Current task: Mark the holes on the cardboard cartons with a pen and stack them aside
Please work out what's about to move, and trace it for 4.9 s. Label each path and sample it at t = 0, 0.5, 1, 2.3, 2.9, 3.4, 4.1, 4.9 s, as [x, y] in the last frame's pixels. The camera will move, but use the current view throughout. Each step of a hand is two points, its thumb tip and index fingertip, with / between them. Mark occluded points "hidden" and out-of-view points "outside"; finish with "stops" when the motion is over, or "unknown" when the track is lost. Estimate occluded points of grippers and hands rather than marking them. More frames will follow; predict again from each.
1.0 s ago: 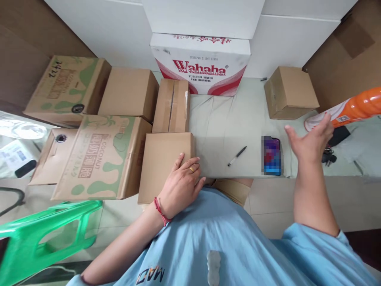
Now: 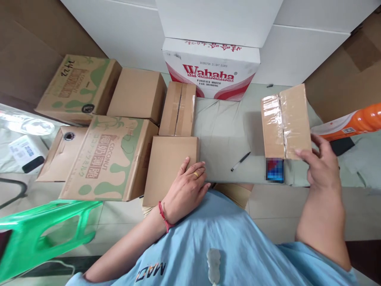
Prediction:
small taped brown carton with corner hole: [286, 124] [231, 158] [235, 149] [220, 146] [251, 163] [270, 163] [246, 176] [269, 167]
left hand: [208, 183]/[210, 180] [192, 147]/[194, 127] [213, 173]/[226, 164] [194, 160]/[176, 126] [207, 182]/[209, 154] [207, 194]/[214, 169] [208, 160]/[207, 152] [221, 187]/[228, 176]
right hand: [294, 149]/[308, 133] [255, 189]/[252, 155] [240, 181]/[243, 152] [269, 170]/[268, 154] [292, 187]/[277, 168] [308, 185]/[301, 168] [305, 189]/[300, 167] [302, 176]/[287, 167]

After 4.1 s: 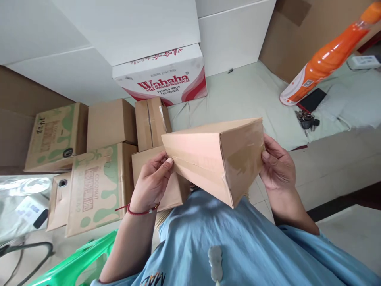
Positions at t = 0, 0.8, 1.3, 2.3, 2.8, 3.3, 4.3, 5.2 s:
pen with black tip: hidden hidden hidden hidden [227, 142] hidden hidden [250, 144]
small taped brown carton with corner hole: [215, 159] [236, 143] [236, 149] [206, 154] [188, 153] [206, 147] [202, 150] [224, 161]
left hand: [175, 157]/[178, 151] [190, 176]/[197, 164] [194, 179]/[195, 160] [159, 154]/[167, 145] [131, 142]/[157, 135] [172, 166]/[174, 145] [175, 169]/[163, 152] [209, 171]/[212, 159]
right hand: [262, 150]/[259, 133] [273, 141]/[260, 138] unknown

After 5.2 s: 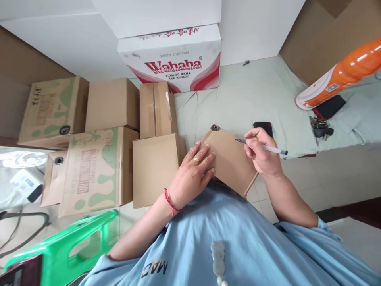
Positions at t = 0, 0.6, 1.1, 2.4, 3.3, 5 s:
black smartphone: [264, 130] [264, 130] [264, 130] [264, 130] hidden [240, 135]
pen with black tip: [262, 147] [236, 120] [236, 121] [239, 120] [253, 130] hidden
small taped brown carton with corner hole: [229, 160] [227, 159] [226, 159] [226, 160] [230, 158] [219, 153]
left hand: [212, 169]/[216, 156] [214, 168]/[211, 146] [214, 168]/[209, 146] [214, 167]/[209, 146] [208, 172]/[208, 148] [208, 171]/[201, 148]
right hand: [245, 136]/[245, 139] [218, 124]/[219, 124] [218, 126]/[218, 126] [221, 122]/[222, 122] [253, 129]/[244, 125] [229, 161]/[251, 133]

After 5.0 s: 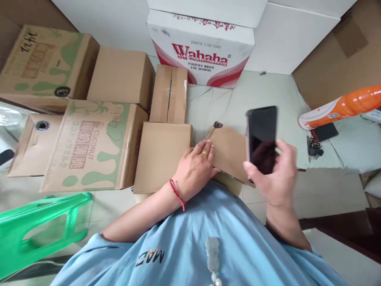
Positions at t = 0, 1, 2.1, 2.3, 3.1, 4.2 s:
black smartphone: [262, 140] [225, 143] [288, 138] [273, 151] [262, 151] [262, 151]
small taped brown carton with corner hole: [229, 153] [253, 156] [234, 156] [234, 153] [236, 150] hidden
left hand: [215, 168]/[212, 145] [210, 160]/[218, 146] [210, 167]/[215, 156] [212, 165]/[214, 158] [212, 164]/[214, 159] [162, 170]/[164, 163]
right hand: [244, 162]/[271, 140] [214, 160]/[235, 138] [270, 147]/[294, 138] [262, 161]/[278, 157] [252, 168]/[244, 160] unknown

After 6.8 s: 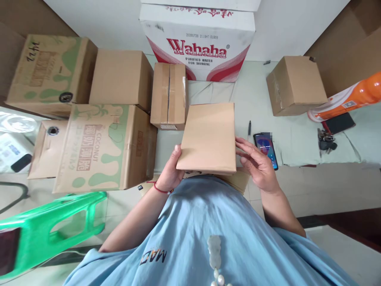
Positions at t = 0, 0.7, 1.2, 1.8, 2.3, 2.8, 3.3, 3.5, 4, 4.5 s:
pen with black tip: [249, 131] [249, 131] [249, 131] [249, 131] [249, 131] [249, 131] [249, 131] [249, 131] [250, 130] [247, 143]
small taped brown carton with corner hole: [208, 138] [211, 144] [197, 142] [220, 139] [219, 132] [205, 138] [203, 144] [202, 144] [205, 151] [208, 149]
left hand: [180, 145]/[194, 144] [178, 148]/[193, 149] [167, 147]/[183, 146] [199, 176]/[203, 147] [184, 160]/[193, 143] [173, 144]/[188, 142] [169, 155]/[181, 146] [176, 166]/[176, 148] [186, 165]/[185, 148] [192, 143]/[194, 139]
right hand: [241, 159]/[236, 143] [248, 158]/[246, 143] [238, 162]/[239, 144] [250, 146]/[245, 143] [248, 148]/[244, 138] [233, 168]/[232, 144] [253, 140]/[249, 137] [245, 139]/[246, 131] [247, 134]/[251, 126] [248, 133]/[245, 142]

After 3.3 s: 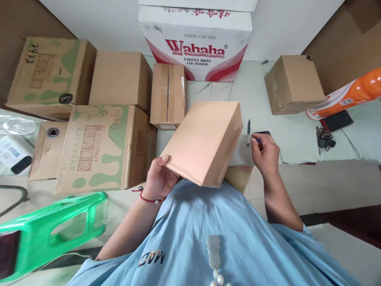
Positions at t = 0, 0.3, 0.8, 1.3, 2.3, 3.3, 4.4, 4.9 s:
pen with black tip: [248, 133] [248, 133] [249, 128] [246, 140] [279, 130] [230, 128] [222, 130] [221, 132]
small taped brown carton with corner hole: [204, 143] [202, 143] [206, 149] [208, 148] [219, 132] [213, 122] stops
left hand: [170, 154]/[182, 145] [177, 165]/[176, 147] [186, 163]/[185, 147] [192, 141]/[194, 138] [216, 167]/[204, 136] [215, 156]/[196, 130] [217, 158]/[196, 129] [218, 159]/[196, 129]
right hand: [253, 138]/[249, 136] [245, 138]/[246, 130] [246, 132]/[250, 125] [247, 131]/[245, 141] [278, 135]/[289, 121] [215, 145]/[218, 150] [210, 145]/[212, 150] [210, 147]/[213, 152]

